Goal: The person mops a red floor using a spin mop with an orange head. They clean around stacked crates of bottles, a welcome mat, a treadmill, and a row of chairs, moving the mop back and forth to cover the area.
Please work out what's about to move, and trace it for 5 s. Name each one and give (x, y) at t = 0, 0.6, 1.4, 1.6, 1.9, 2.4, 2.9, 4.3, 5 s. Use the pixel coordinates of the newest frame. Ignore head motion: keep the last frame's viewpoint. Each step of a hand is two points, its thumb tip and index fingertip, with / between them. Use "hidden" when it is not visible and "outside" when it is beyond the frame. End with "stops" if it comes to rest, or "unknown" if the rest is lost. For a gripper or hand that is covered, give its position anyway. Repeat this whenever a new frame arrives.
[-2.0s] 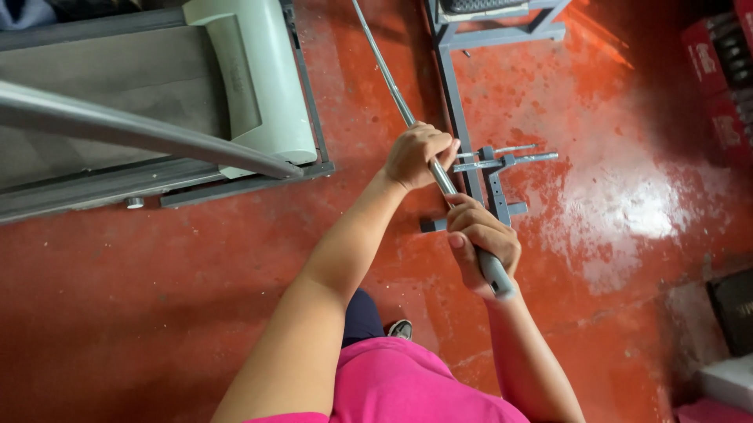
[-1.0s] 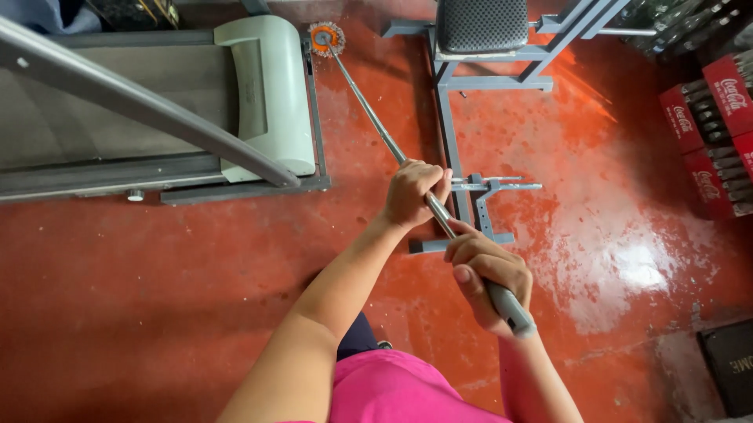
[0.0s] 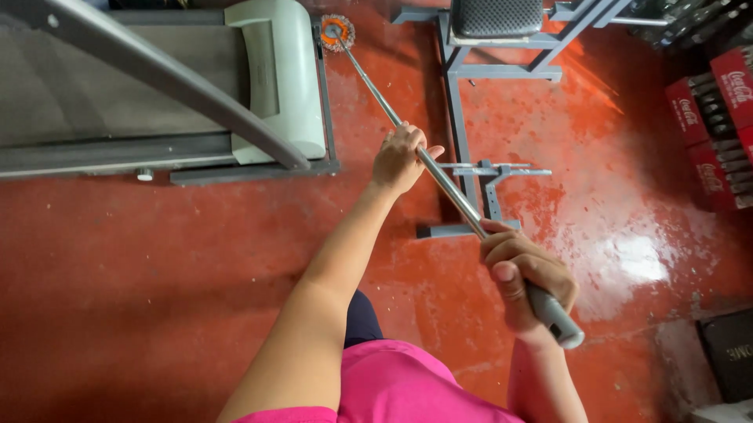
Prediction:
spin mop with orange head and metal handle: (400, 125) (464, 370) outside (458, 349) (491, 392) (449, 217) (420, 86) outside outside
left hand: (439, 151)/(419, 149) (500, 326)/(485, 338) (527, 405)/(501, 381) (476, 315)/(458, 304) (517, 354)/(483, 343) (456, 218)/(447, 227) (449, 137)/(440, 146) (427, 12)/(422, 15) outside
right hand: (500, 268)/(495, 289) outside outside outside outside (482, 418)/outside (473, 248)/(484, 264) outside outside

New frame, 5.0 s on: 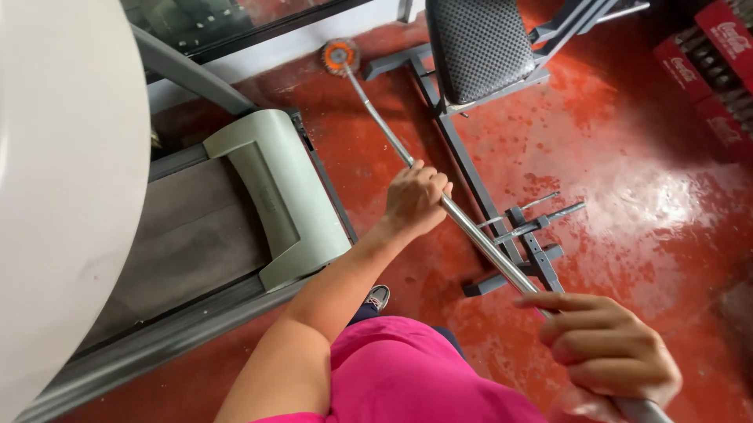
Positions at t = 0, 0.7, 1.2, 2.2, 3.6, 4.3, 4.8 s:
spin mop with orange head and metal handle: (411, 163) (416, 204) (491, 241) outside (369, 384) (380, 305) outside
left hand: (440, 186)/(437, 196) (448, 226)/(451, 224) (507, 276)/(512, 281) outside outside (386, 378)/(408, 339) outside
right hand: (568, 388)/(576, 388) outside outside outside outside/(363, 407) (361, 346)/(366, 325) outside

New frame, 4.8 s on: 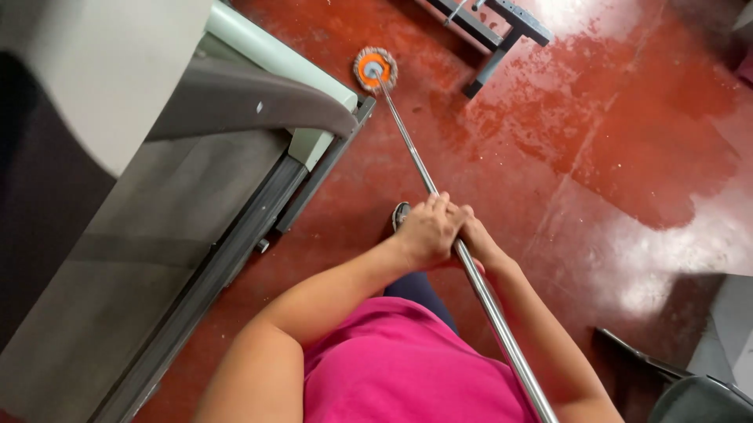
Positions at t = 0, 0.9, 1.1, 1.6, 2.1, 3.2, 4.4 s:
spin mop with orange head and metal handle: (431, 188) (458, 133) (465, 125) (438, 236) (439, 248) (491, 133) (481, 177)
left hand: (448, 227)/(470, 209) (486, 194)/(496, 150) (490, 191)/(497, 145) (452, 307)/(469, 267) (461, 335)/(474, 287) (488, 197)/(519, 156) (487, 253)/(509, 209)
right hand: (437, 240)/(430, 219) (469, 184)/(462, 163) (475, 168)/(466, 152) (437, 285)/(438, 269) (439, 307)/(441, 278) (481, 184)/(483, 175) (470, 238)/(478, 229)

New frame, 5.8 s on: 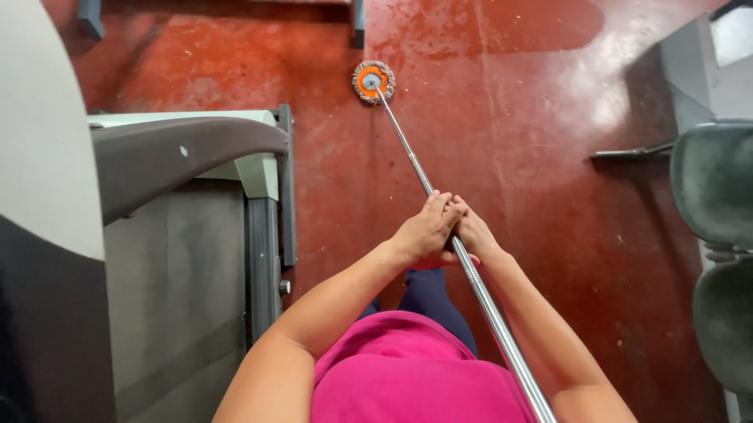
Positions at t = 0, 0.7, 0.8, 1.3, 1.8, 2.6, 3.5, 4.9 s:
spin mop with orange head and metal handle: (428, 188) (544, 174) (563, 167) (615, 133) (658, 80) outside outside (597, 112)
left hand: (456, 263)/(467, 208) (582, 237)/(602, 192) (602, 230)/(621, 185) (646, 190)/(670, 147) (671, 121)/(714, 87) outside (739, 89)/(727, 93) (628, 128)/(616, 128)
right hand: (455, 229)/(440, 210) (545, 218)/(538, 211) (563, 212)/(556, 208) (610, 181)/(604, 182) (648, 132)/(637, 137) (745, 118)/(743, 119) outside (647, 148)/(609, 116)

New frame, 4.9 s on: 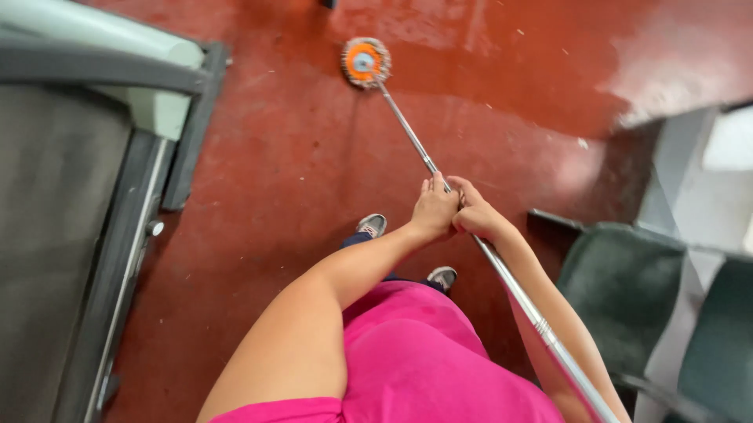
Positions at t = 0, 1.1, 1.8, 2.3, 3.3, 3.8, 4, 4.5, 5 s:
spin mop with orange head and metal handle: (433, 170) (644, 276) (407, 211) (307, 178) (563, 338) (500, 312) (414, 278) (267, 222) (345, 248)
left hand: (460, 201)/(455, 196) (637, 308)/(631, 301) (425, 239)/(424, 230) (329, 219)/(329, 195) (560, 367)/(558, 361) (501, 339)/(502, 333) (430, 305)/(431, 296) (297, 248)/(298, 234) (377, 271)/(372, 258)
right hand: (455, 232)/(444, 180) (637, 333)/(649, 301) (423, 272)/(420, 227) (329, 232)/(318, 187) (556, 407)/(578, 371) (499, 389)/(514, 339) (422, 345)/(428, 297) (298, 270)/(286, 228) (368, 314)/(362, 265)

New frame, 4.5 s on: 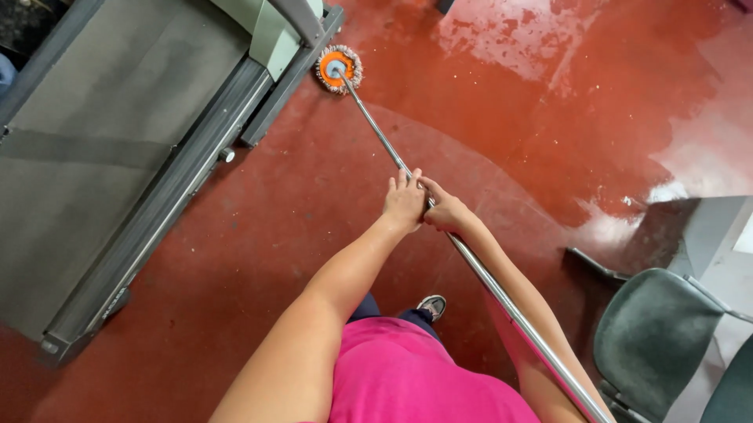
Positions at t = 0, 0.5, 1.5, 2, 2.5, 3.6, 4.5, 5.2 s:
spin mop with orange head and metal handle: (405, 170) (465, 216) (635, 303) (674, 271) (597, 263) (677, 230) (586, 133) (699, 158)
left hand: (421, 203)/(422, 192) (482, 247)/(475, 236) (606, 322)/(606, 324) (639, 284)/(635, 289) (544, 276)/(549, 282) (603, 233)/(615, 248) (513, 188)/(517, 190) (561, 168)/(581, 179)
right hand: (427, 220)/(421, 181) (484, 277)/(484, 233) (621, 323)/(645, 324) (656, 278)/(679, 290) (573, 265)/(598, 278) (746, 246)/(724, 194) outside (691, 149)/(651, 146)

